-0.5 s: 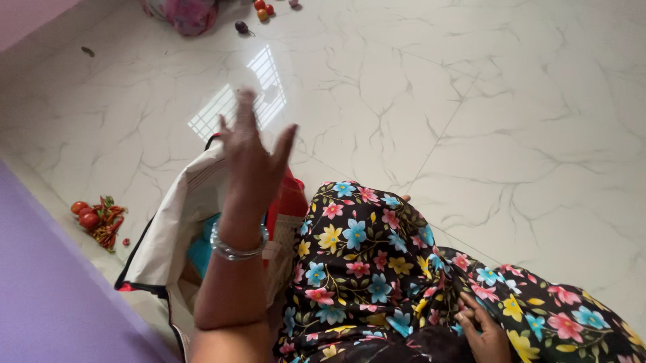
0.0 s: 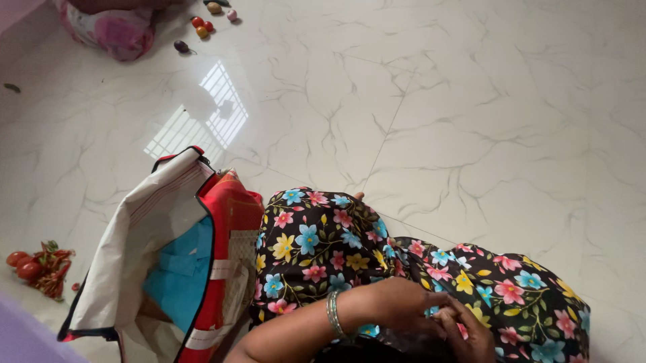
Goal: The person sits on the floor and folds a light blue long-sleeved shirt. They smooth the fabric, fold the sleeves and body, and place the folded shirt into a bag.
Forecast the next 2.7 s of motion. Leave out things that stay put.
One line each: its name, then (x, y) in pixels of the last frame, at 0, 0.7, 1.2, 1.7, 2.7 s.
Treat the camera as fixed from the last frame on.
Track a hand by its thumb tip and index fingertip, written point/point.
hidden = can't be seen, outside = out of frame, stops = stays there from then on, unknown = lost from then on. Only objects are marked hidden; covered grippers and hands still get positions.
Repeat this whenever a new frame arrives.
left hand: (438, 331)/(444, 305) (362, 329)/(363, 323) (357, 329)/(354, 327) (370, 335)/(374, 330) outside
right hand: (443, 317)/(445, 298) (380, 345)/(378, 313) (378, 340)/(369, 321) (391, 338)/(387, 320) outside

